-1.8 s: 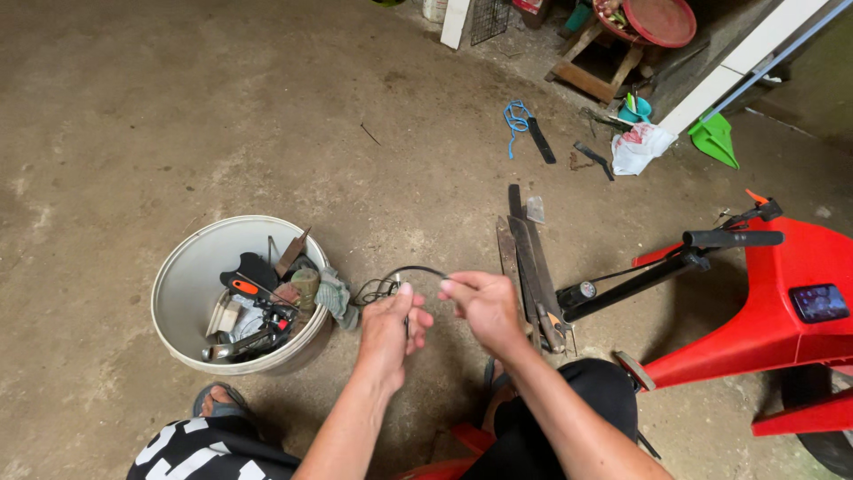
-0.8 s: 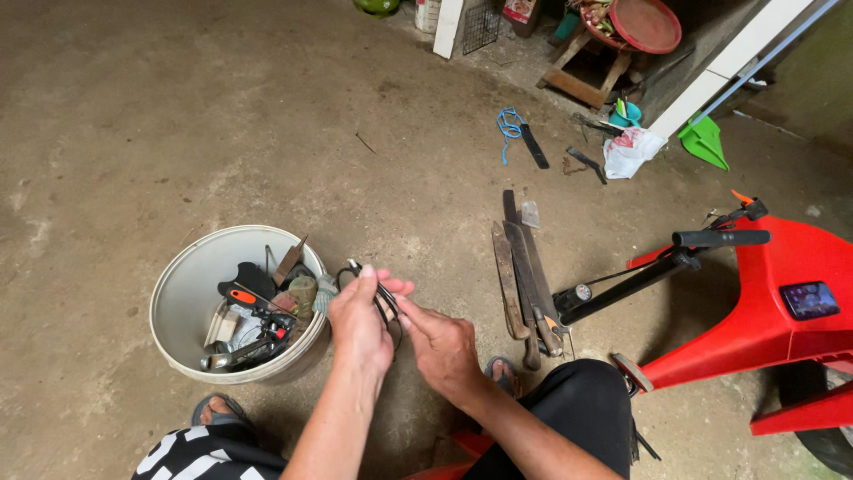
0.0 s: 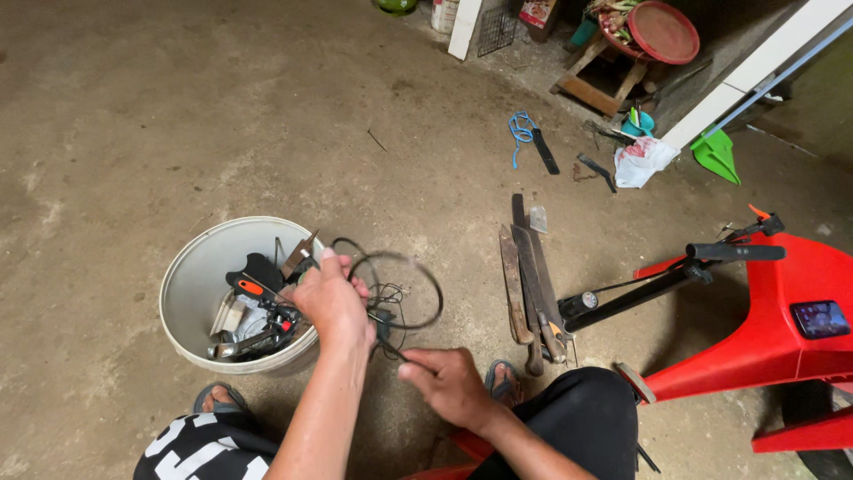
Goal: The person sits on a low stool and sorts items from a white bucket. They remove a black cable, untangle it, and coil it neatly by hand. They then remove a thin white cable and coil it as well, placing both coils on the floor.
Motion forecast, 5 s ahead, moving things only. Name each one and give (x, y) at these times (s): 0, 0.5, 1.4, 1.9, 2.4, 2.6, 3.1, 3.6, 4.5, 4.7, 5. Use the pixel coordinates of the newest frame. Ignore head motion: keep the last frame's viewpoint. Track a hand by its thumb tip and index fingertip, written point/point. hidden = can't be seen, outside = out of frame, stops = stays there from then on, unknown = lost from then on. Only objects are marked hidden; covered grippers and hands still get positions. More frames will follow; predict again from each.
black cable with metal tips: (393, 293) (443, 275) (270, 279) (293, 285) (369, 319) (419, 286) (429, 329) (419, 296) (368, 348) (371, 337) (410, 327)
left hand: (326, 251)/(347, 263) (451, 300)/(442, 322) (213, 216)/(249, 230) (269, 229)/(293, 246) (336, 248)/(344, 274) (417, 296)/(423, 320) (396, 301)/(403, 313) (381, 290)/(388, 296) (353, 284)/(359, 284) (355, 287)/(364, 289) (377, 303)/(390, 308)
right hand: (404, 371)/(403, 358) (424, 313)/(414, 338) (404, 352)/(395, 349) (447, 352)/(451, 345) (492, 315)/(491, 325) (480, 292)/(475, 290) (468, 286)/(460, 280) (426, 337)/(417, 324) (485, 327)/(483, 345) (471, 334)/(472, 336) (454, 320)/(434, 312)

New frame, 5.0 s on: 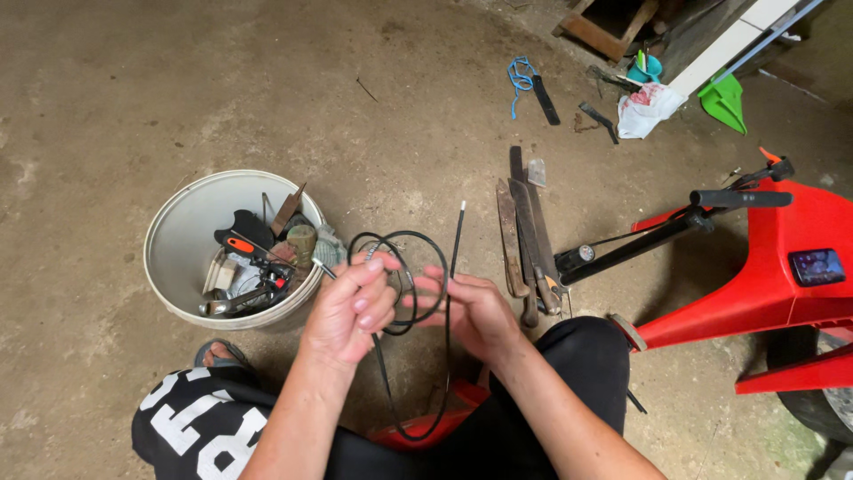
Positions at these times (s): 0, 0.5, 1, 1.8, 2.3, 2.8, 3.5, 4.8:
black cable with metal tips: (405, 287) (388, 272) (395, 264) (408, 279) (386, 283) (393, 291) (374, 282) (408, 293)
left hand: (371, 262)/(384, 267) (378, 246)/(385, 250) (434, 295)/(443, 307) (453, 307)/(445, 314) (436, 306)/(442, 311) (401, 266)/(406, 275) (377, 255)/(381, 263) (401, 277)/(411, 276)
right hand: (450, 279)/(430, 272) (447, 304)/(459, 277) (420, 300)/(417, 280) (451, 251)/(442, 249) (431, 287)/(425, 286) (428, 296)/(429, 276) (580, 375)/(564, 347) (444, 318)/(439, 307)

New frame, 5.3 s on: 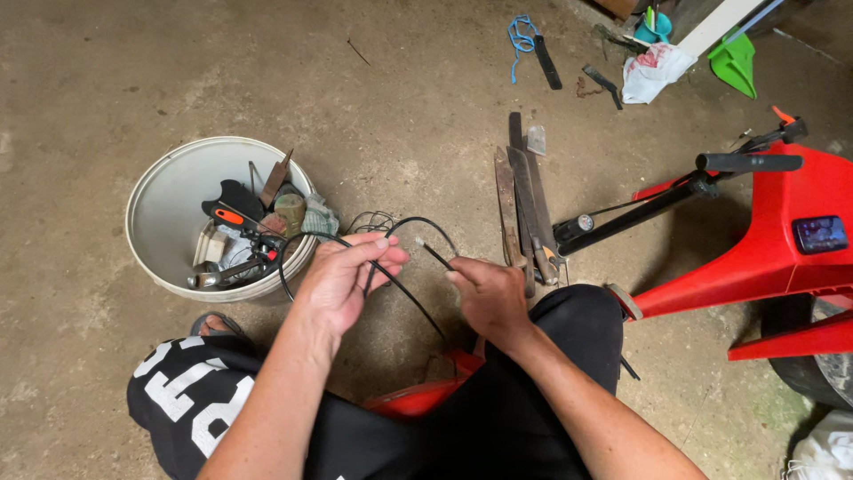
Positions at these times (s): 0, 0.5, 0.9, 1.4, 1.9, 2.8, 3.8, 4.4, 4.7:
black cable with metal tips: (380, 260) (371, 263) (343, 259) (333, 261) (346, 264) (372, 257) (408, 265) (417, 269) (420, 271)
left hand: (384, 242)/(390, 238) (414, 253)/(420, 242) (410, 251)/(411, 235) (389, 240)/(386, 243) (354, 236)/(351, 265) (323, 212)/(345, 226) (370, 227)/(401, 254) (400, 232)/(426, 258) (430, 249)/(432, 270)
right hand: (449, 273)/(447, 264) (411, 285)/(402, 290) (402, 319)/(397, 321) (419, 301)/(428, 314) (432, 317)/(443, 331) (406, 364)/(404, 377) (440, 259)/(422, 251) (434, 269)/(417, 269) (435, 269)/(420, 273)

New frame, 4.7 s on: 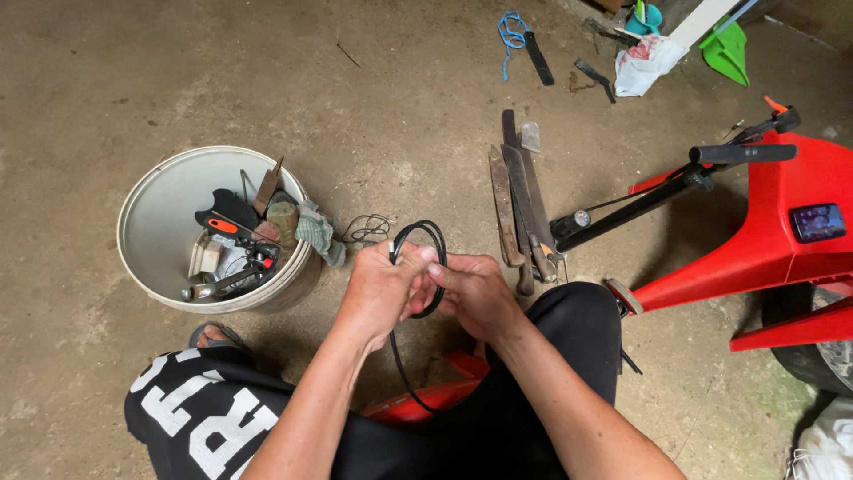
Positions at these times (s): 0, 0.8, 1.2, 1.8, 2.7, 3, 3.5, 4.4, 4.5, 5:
black cable with metal tips: (417, 269) (392, 257) (390, 261) (370, 232) (369, 270) (369, 276) (365, 279) (385, 292) (378, 290) (338, 264)
left hand: (426, 247)/(428, 268) (352, 218)/(375, 248) (345, 218)/(371, 253) (316, 197)/(356, 223) (386, 289)/(382, 289) (390, 275)/(396, 292) (395, 281)/(389, 291) (373, 258)/(398, 294) (382, 255)/(399, 286) (321, 233)/(339, 251)
right hand: (432, 267)/(417, 272) (420, 292)/(403, 293) (411, 334)/(413, 352) (418, 288)/(413, 290) (428, 268)/(425, 259) (415, 275)/(407, 274) (411, 293)/(394, 280) (405, 292)/(397, 275) (405, 295)/(396, 273) (400, 361)/(390, 350)

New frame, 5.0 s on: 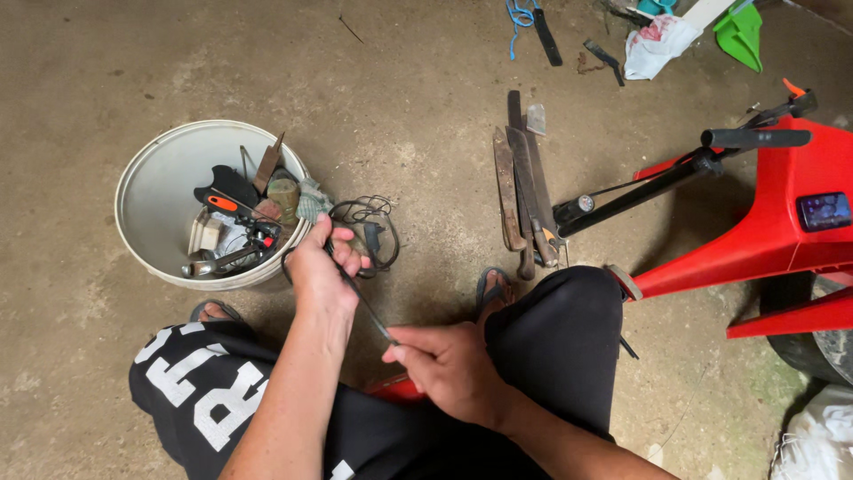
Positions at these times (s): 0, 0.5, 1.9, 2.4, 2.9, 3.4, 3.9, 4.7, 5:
black cable with metal tips: (340, 247) (381, 207) (418, 223) (417, 214) (417, 207) (387, 190) (346, 169) (381, 220) (409, 221)
left hand: (322, 214)/(340, 234) (311, 177)/(345, 196) (373, 177)/(389, 203) (342, 154)/(403, 196) (392, 171)/(413, 196) (354, 150)/(375, 180) (313, 136)/(333, 160) (336, 177)/(364, 196) (360, 173)/(389, 193)
right hand: (401, 347)/(391, 336) (395, 350)/(377, 352) (462, 204)/(431, 189) (478, 195)/(446, 156) (462, 178)/(438, 158) (430, 265)/(408, 254) (485, 249)/(472, 249) (426, 215)/(419, 170) (425, 219)/(435, 157)

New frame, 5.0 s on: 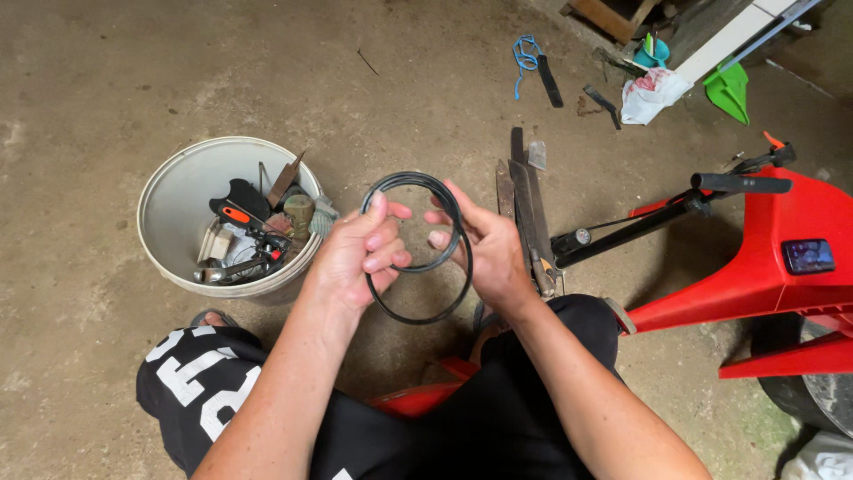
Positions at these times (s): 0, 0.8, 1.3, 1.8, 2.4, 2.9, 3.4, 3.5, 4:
black cable with metal tips: (416, 240) (487, 258) (344, 197) (316, 203) (315, 217) (373, 250) (390, 262) (399, 267) (417, 286)
left hand: (372, 194)/(398, 213) (448, 227)/(468, 255) (293, 166)/(327, 187) (250, 176)/(281, 193) (270, 198)/(285, 205) (339, 218)/(353, 233) (365, 225)/(380, 240) (377, 231)/(389, 248) (416, 256)/(428, 258)
right hand: (431, 238)/(442, 182) (406, 332)/(404, 329) (404, 388)/(412, 391) (441, 377)/(436, 341) (496, 352)/(478, 332) (488, 237)/(484, 222) (428, 268)/(424, 260) (416, 280)/(414, 279) (424, 274)/(428, 252)

